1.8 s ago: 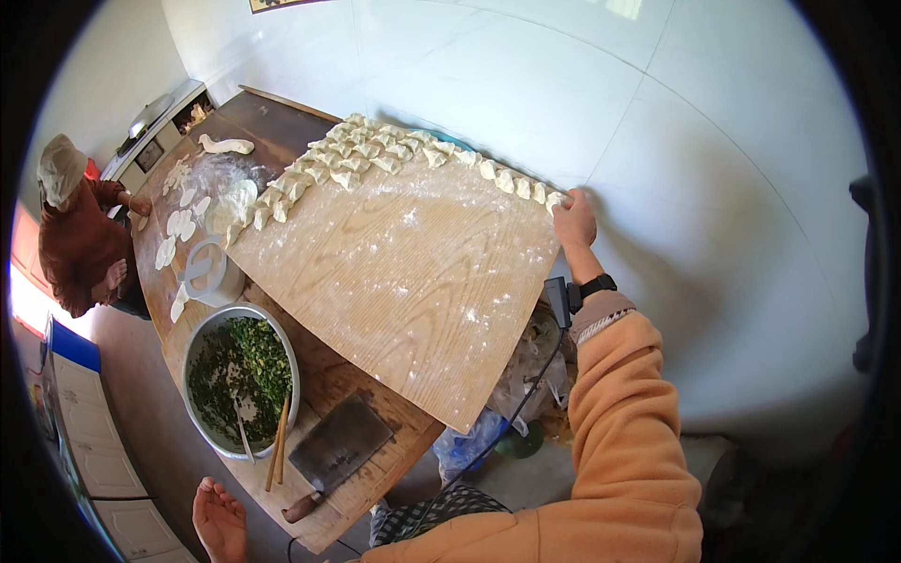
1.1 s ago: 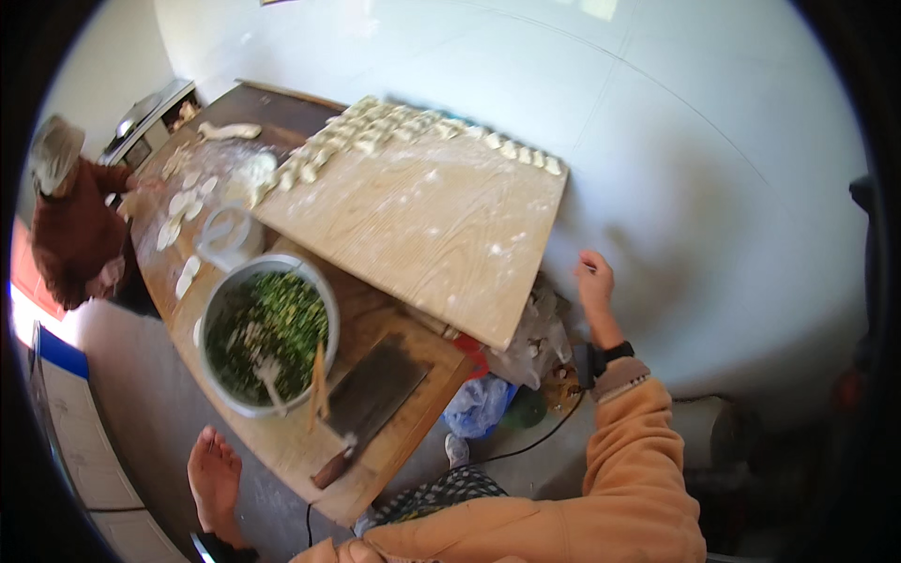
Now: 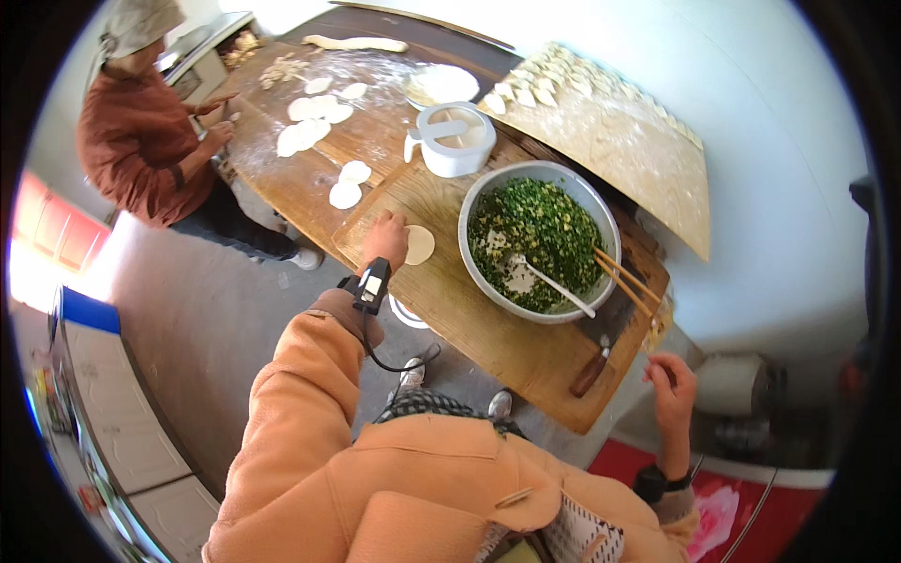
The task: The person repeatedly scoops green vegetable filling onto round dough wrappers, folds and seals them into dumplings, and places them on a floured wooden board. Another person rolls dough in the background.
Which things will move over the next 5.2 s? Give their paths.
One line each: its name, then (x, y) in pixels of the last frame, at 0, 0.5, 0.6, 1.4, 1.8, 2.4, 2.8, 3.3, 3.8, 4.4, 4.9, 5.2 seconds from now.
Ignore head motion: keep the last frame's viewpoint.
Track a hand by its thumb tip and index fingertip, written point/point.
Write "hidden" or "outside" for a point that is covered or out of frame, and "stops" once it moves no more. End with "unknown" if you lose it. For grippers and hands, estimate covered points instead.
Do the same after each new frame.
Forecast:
round dough wrapper / dumpling: (415, 245) (407, 250) (404, 243) (452, 228) (479, 215) (511, 229) (493, 220) (508, 235) (516, 236) (513, 235) (521, 241) (524, 248)
metal spoon: (550, 283) (534, 272) (531, 271) (518, 284) (546, 263) (527, 243) (533, 276) hidden hidden hidden hidden hidden
left hand: (407, 232)/(402, 226) (400, 240)/(399, 234) (397, 233)/(402, 228) (443, 211)/(459, 212) (470, 193)/(486, 197) (491, 207)/(515, 208) (479, 195)/(504, 198) (502, 212)/(525, 223) (513, 218)/(530, 227) (501, 212)/(531, 220) (510, 217)/(537, 229) (525, 238)/(544, 227)
right hand: (654, 368)/(651, 362) (558, 296)/(559, 287) (557, 294)/(555, 287) (537, 292)/(530, 293) (570, 287)/(561, 283) (544, 293)/(543, 260) (550, 295)/(552, 281) (522, 240)/(525, 238) (532, 224)/(531, 217) (532, 248)/(531, 246) (538, 244)/(542, 243) (536, 243)/(540, 241)

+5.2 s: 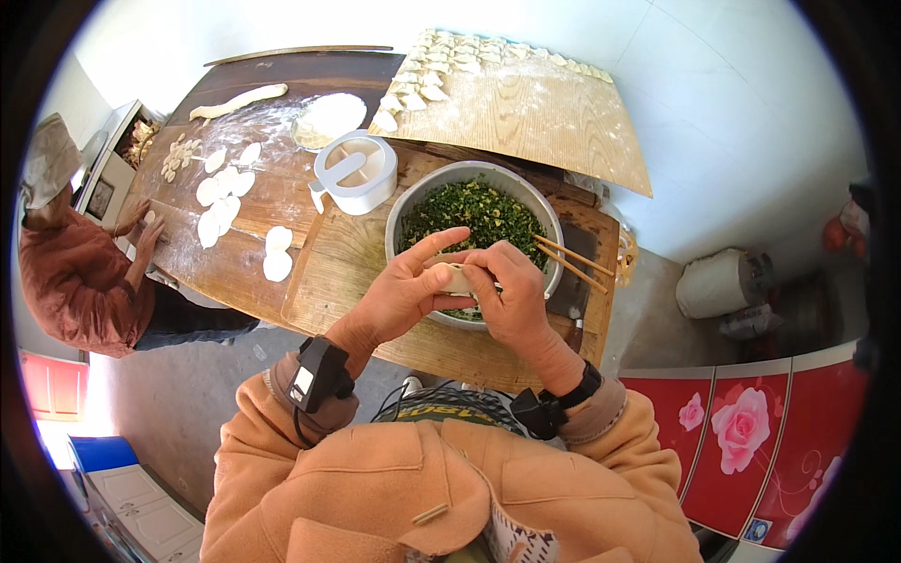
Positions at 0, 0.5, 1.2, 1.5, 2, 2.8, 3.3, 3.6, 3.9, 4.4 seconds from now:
round dough wrapper / dumpling: (456, 279) (451, 281) (449, 270) (440, 271) (425, 256) (640, 221) (702, 213) (662, 125) (625, 91) (615, 90)
left hand: (453, 269)/(470, 245) (469, 297)/(468, 241) (462, 292)/(462, 234) (456, 294)/(459, 240) (417, 226)/(470, 238) (550, 255)/(569, 256) (514, 329)/(537, 320) (461, 387)/(473, 368) (492, 407)/(497, 388) (495, 391)/(496, 377)
right hand: (467, 268)/(470, 263) (469, 272)/(477, 266) (462, 263)/(469, 257) (454, 262)/(458, 257) (444, 267)/(437, 239) (568, 297)/(563, 281) (677, 201)/(665, 189) (641, 129)/(640, 120) (608, 96)/(612, 89) (604, 96)/(607, 90)

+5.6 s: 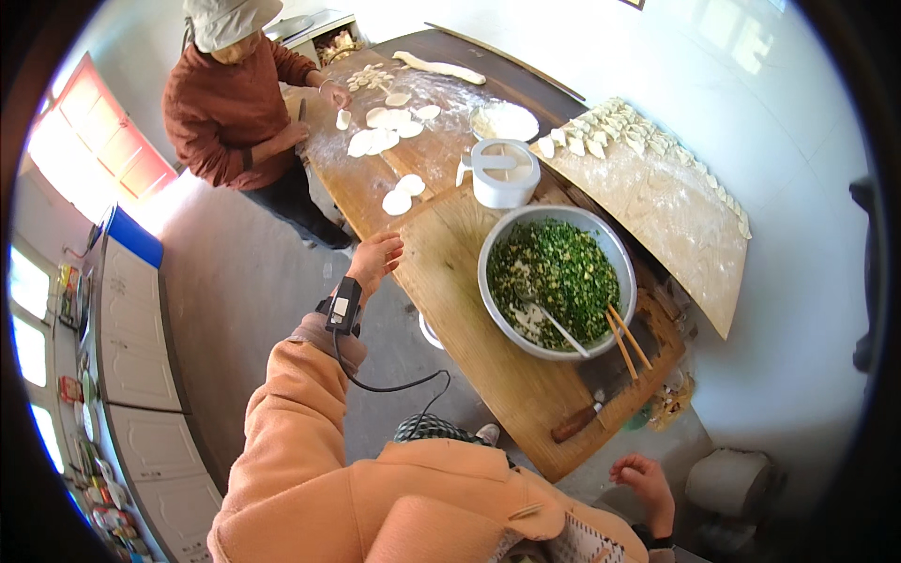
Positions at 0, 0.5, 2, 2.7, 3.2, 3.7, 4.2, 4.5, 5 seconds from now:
round dough wrapper / dumpling: (411, 186) (418, 191) (457, 200) (536, 259) (531, 245) (533, 249) (526, 256) stops
metal spoon: hidden hidden (526, 296) (560, 260) (568, 276) (588, 271) stops
left hand: (397, 237)/(399, 234) (417, 187)/(415, 179) (459, 196)/(465, 187) (529, 238)/(547, 243) (519, 222)/(542, 231) (531, 233)/(553, 245) (534, 244)/(549, 257) (527, 243)/(543, 260) (523, 237)/(542, 260)
right hand: (625, 471)/(618, 467) (522, 431)/(519, 426) (546, 325)/(536, 320) (563, 312)/(566, 291) (571, 344)/(575, 315) (534, 284)/(534, 271) (536, 257)/(539, 254) (535, 257)/(539, 254) (551, 251)/(554, 247)

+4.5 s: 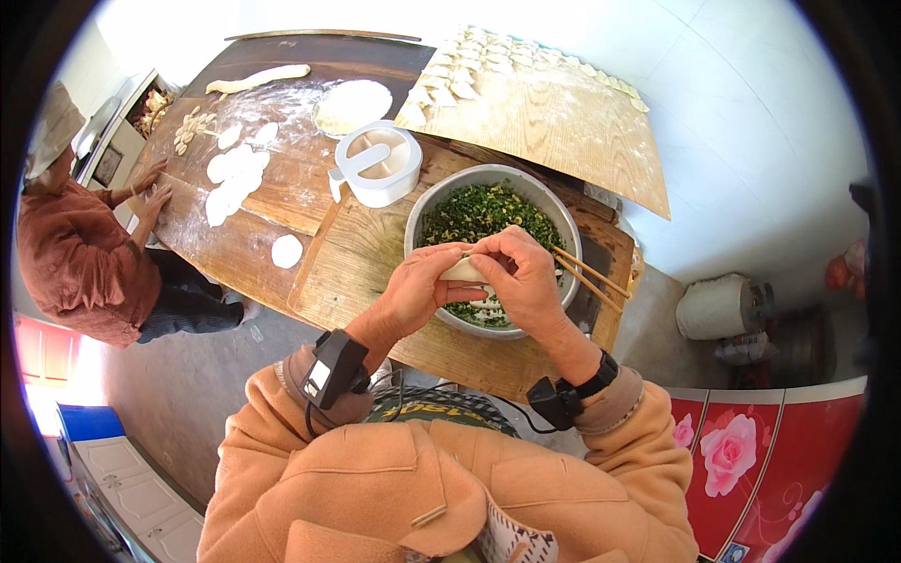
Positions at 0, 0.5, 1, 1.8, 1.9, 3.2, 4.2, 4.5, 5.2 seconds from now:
round dough wrapper / dumpling: (466, 269) (468, 265) (470, 257) (459, 258) (460, 259) (449, 229) (489, 92) (514, 77) hidden
left hand: (458, 246)/(482, 252) (451, 241)/(478, 250) (447, 231)/(478, 239) (475, 263)/(483, 235) (477, 267)/(483, 234) (451, 229)/(472, 234) (336, 162)/(373, 170) (262, 221)/(276, 215) (281, 261)/(278, 251)
right hand: (475, 257)/(477, 252) (489, 244)/(489, 236) (495, 269)/(492, 255) (482, 255)/(485, 253) (481, 256)/(484, 253) (464, 243)/(463, 219) (489, 87)/(480, 88) (501, 77)/(513, 74) (515, 72)/(515, 70)

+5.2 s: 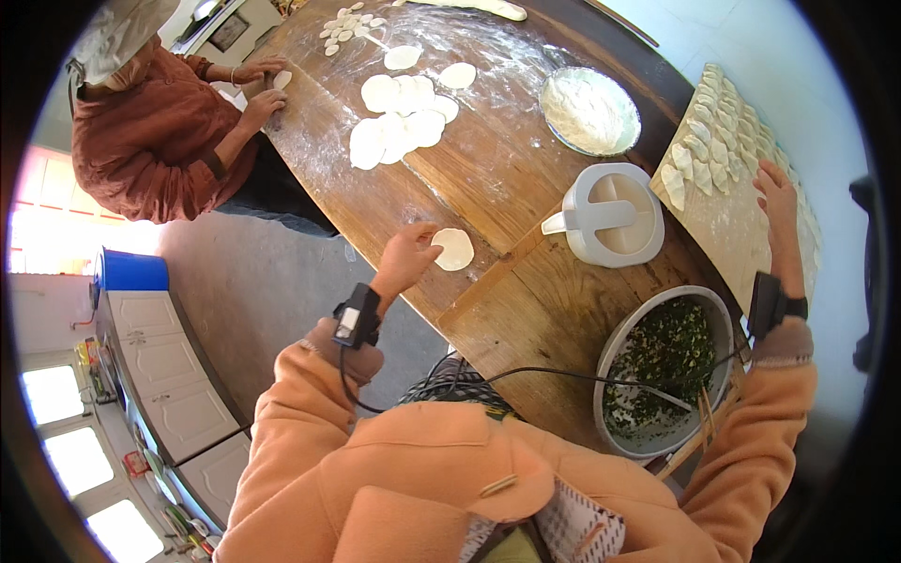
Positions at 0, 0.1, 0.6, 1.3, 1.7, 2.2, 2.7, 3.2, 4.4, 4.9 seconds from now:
round dough wrapper / dumpling: (452, 249) (453, 250) (449, 246) (527, 347) (521, 415) (522, 410) (575, 460) (604, 409) (626, 376) (659, 372)
metal spoon: (656, 393) (656, 393) (643, 382) (636, 343) (644, 355) (645, 368) (628, 330) (619, 402) (651, 388) (654, 377)
left hand: (434, 248)/(433, 231) (443, 242)/(443, 227) (437, 226)/(436, 222) (499, 279)/(524, 272) (507, 307)/(584, 331) (525, 341)/(540, 349) (532, 400)/(550, 383) (598, 372)/(605, 365) (610, 323)/(624, 321) (640, 328)/(659, 325)
right hand: (760, 175)/(757, 167) (765, 189)/(759, 177) (674, 393)/(673, 380) (648, 386)/(651, 385) (661, 396)/(660, 395) (667, 416)/(664, 409) (652, 384)/(645, 370) (638, 431)/(629, 414) (658, 426)/(650, 411) (645, 430)/(664, 407)

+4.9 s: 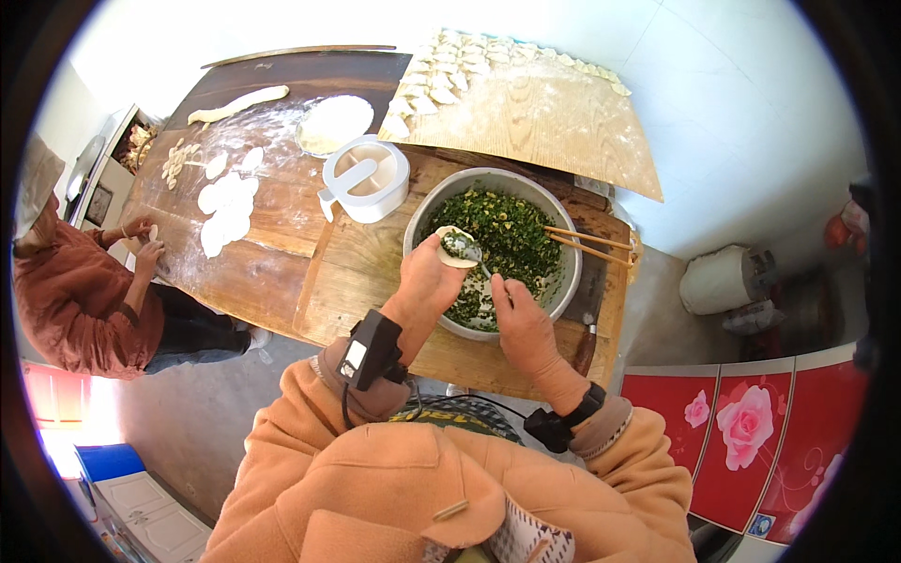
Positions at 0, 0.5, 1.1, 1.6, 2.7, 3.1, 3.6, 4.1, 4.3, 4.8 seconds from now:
round dough wrapper / dumpling: (458, 246) (429, 237) (459, 261) (463, 261) (457, 265) (463, 268) (457, 274) (466, 272) (465, 274) (450, 257)
metal spoon: (479, 262) (501, 268) hidden hidden (562, 312) stops
left hand: (432, 233)/(454, 223) (403, 226)/(427, 215) (440, 240)/(469, 236) (451, 244)/(473, 243) (441, 245)/(461, 243) (454, 250)/(473, 243) (469, 289)/(466, 243) (474, 290)/(469, 239) (471, 291)/(466, 241) (455, 251)/(468, 249)
right hand: (510, 308)/(499, 274) (541, 309)/(526, 281) (479, 277)/(478, 271) (475, 247)/(473, 240) (477, 261)/(474, 256) (479, 258)/(478, 256) (474, 266)/(474, 264) (471, 262)/(476, 259) (468, 263)/(472, 258) (458, 257)/(457, 232)

